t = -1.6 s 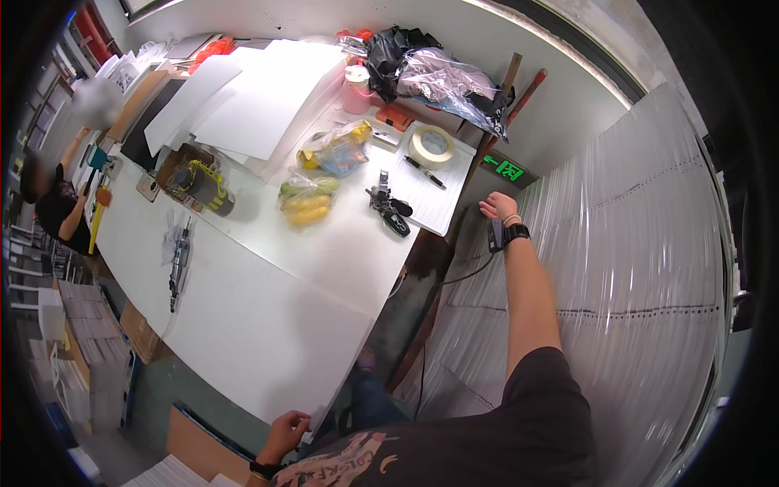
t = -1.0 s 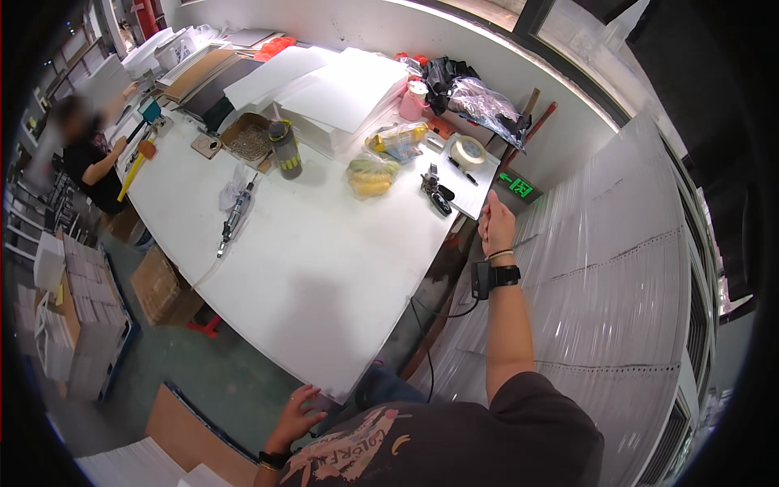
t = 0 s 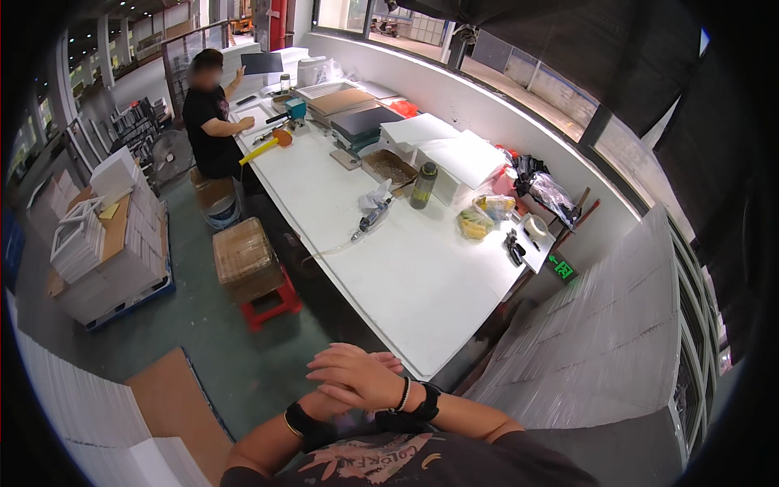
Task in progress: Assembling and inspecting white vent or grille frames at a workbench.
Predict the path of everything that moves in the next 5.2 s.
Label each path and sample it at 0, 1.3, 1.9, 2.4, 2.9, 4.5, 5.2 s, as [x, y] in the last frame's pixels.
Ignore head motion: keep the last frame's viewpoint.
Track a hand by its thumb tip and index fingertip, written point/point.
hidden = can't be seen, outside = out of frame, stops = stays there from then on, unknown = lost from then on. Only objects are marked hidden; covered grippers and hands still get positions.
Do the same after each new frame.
dark-framed sliding window pane: [633, 164] [633, 164] [633, 164] [633, 164] [633, 164] [621, 159] [592, 130]
left hand: [380, 377]/[391, 355] [402, 382]/[401, 391] [397, 392]/[387, 400] [409, 381]/[401, 396] [407, 390]/[402, 398] [441, 340]/[434, 349] [447, 347]/[440, 355]
right hand: [326, 387]/[318, 374] [468, 353]/[462, 366] [494, 363]/[489, 368] [496, 417]/[488, 421] [513, 384]/[508, 391] [580, 140]/[582, 141] [557, 126]/[564, 126]

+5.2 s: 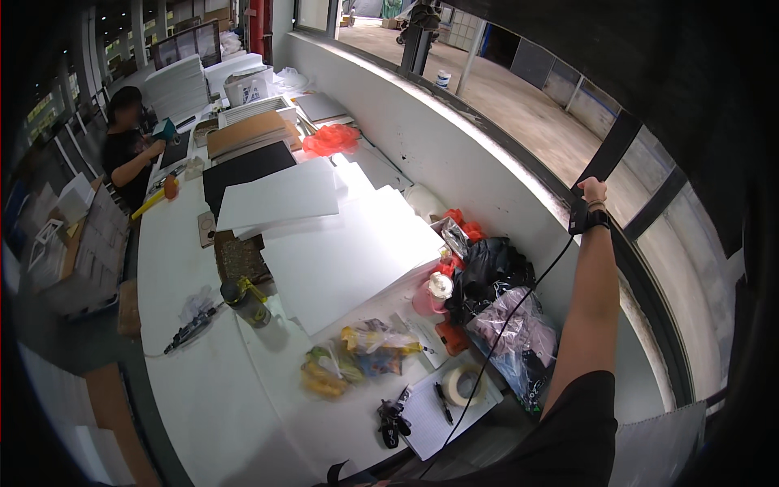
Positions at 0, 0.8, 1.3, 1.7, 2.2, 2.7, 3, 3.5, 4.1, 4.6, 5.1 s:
dark-framed sliding window pane: [645, 207] [637, 205] [634, 186] [633, 184] [609, 171] [586, 147] [575, 125] [556, 113] [578, 110] stops
black fabric window shade: [621, 61] [621, 61] [621, 61] [621, 61] [621, 61] [621, 61] [621, 61] [621, 61] [621, 61] [670, 32] [683, 108]
left hand: [270, 484]/[268, 485] [203, 464]/[199, 461] [201, 431]/[196, 426] [231, 485]/[225, 482] outside outside outside outside [218, 486]/[207, 478] outside [194, 481]/[185, 471]
right hand: [583, 184]/[595, 184] [645, 277]/[653, 265] [682, 331]/[690, 337] [677, 322]/[678, 317] [667, 303]/[669, 293] [648, 274]/[653, 261] [636, 256]/[642, 243] [623, 235]/[629, 225] [659, 132]/[659, 143] [718, 93]/[707, 71] [656, 184]/[662, 176]

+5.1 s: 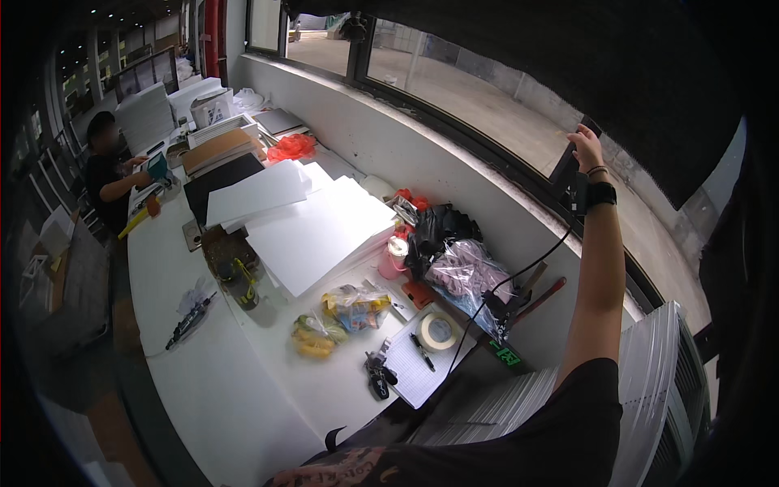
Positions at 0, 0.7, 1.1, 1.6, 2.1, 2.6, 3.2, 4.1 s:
left hand: [208, 482]/[198, 474] [206, 457]/[197, 450] [220, 463]/[211, 457] outside outside stops
right hand: [572, 134]/[579, 129] [564, 179]/[566, 176] [567, 178]/[569, 177] [540, 183]/[552, 182] [402, 330]/[407, 333] [368, 448]/[380, 451] [323, 440]/[325, 443] [331, 279]/[355, 272]

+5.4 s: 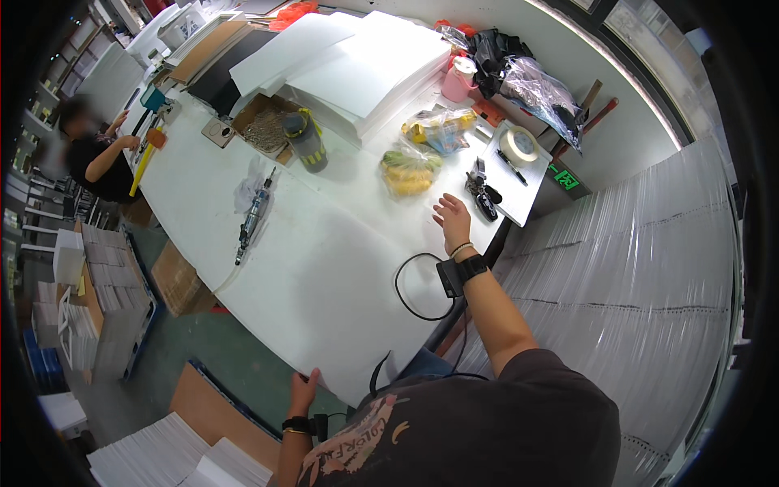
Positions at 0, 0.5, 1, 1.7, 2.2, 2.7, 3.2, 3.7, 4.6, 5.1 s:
clear plastic stretch wrap: [627, 274] [627, 274] [627, 274] [627, 274] [608, 466] outside outside outside outside hidden
left hand: [315, 370]/[305, 371] [322, 357]/[314, 352] [320, 348]/[315, 344] outside unknown
right hand: [440, 208]/[444, 195] [444, 296]/[451, 282] [410, 386]/[416, 373] unknown

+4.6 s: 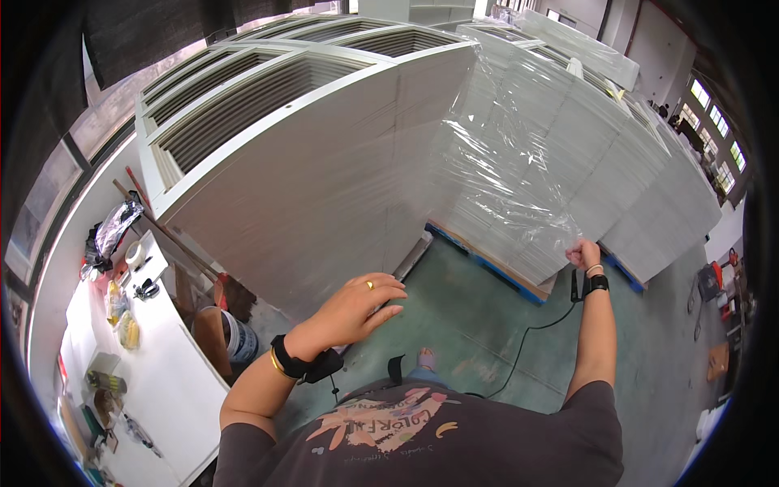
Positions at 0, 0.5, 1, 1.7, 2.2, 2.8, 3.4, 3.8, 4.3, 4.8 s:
clear plastic stretch wrap: [511, 170] [571, 124] [510, 104] [475, 115] [387, 145] [374, 169] [331, 150] [338, 107] [208, 236] [208, 236]
left hand: [400, 311]/[404, 296] [491, 213]/[491, 207] [473, 165]/[475, 158] [448, 87]/[456, 77] [431, 60]/[405, 57] [433, 59]/[401, 57] [433, 57]/[399, 53] [427, 55]/[393, 54] [432, 55]/[404, 53] [463, 80]/[448, 62]
right hand: [578, 241]/[574, 243] [661, 165]/[662, 161] [527, 127]/[535, 109] [456, 111]/[464, 85] [422, 114]/[424, 99] [432, 114]/[416, 115] [392, 118]/[392, 121] [424, 33]/[423, 35] [416, 127]/[411, 126] [491, 90]/[488, 83]

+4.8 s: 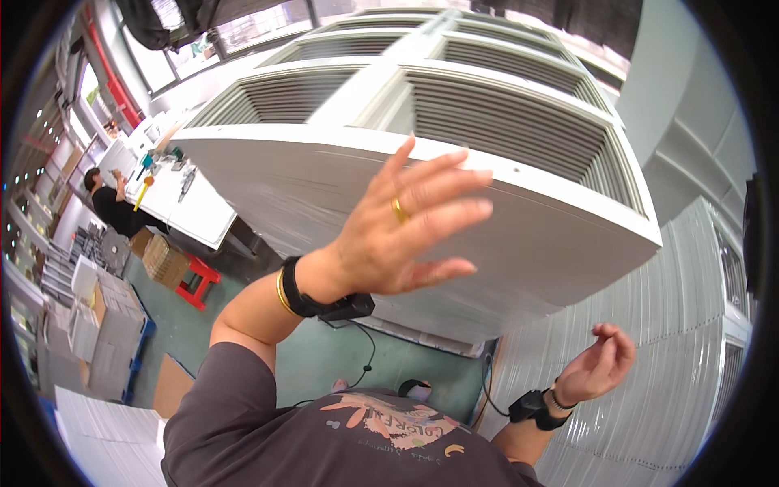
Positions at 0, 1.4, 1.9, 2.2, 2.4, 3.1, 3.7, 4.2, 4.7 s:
clear plastic stretch wrap: [292, 225] [292, 225] [292, 225] [292, 225] [292, 225] [299, 216] [324, 233] [339, 235] [319, 249]
right hand: [610, 345]/[618, 332] [244, 123]/[239, 108] [240, 130]/[253, 119] [253, 124]/[271, 117] [238, 138]/[244, 112] [264, 205]/[268, 209] [277, 236]/[285, 236] [296, 237]/[302, 240] [321, 256]/[327, 265]

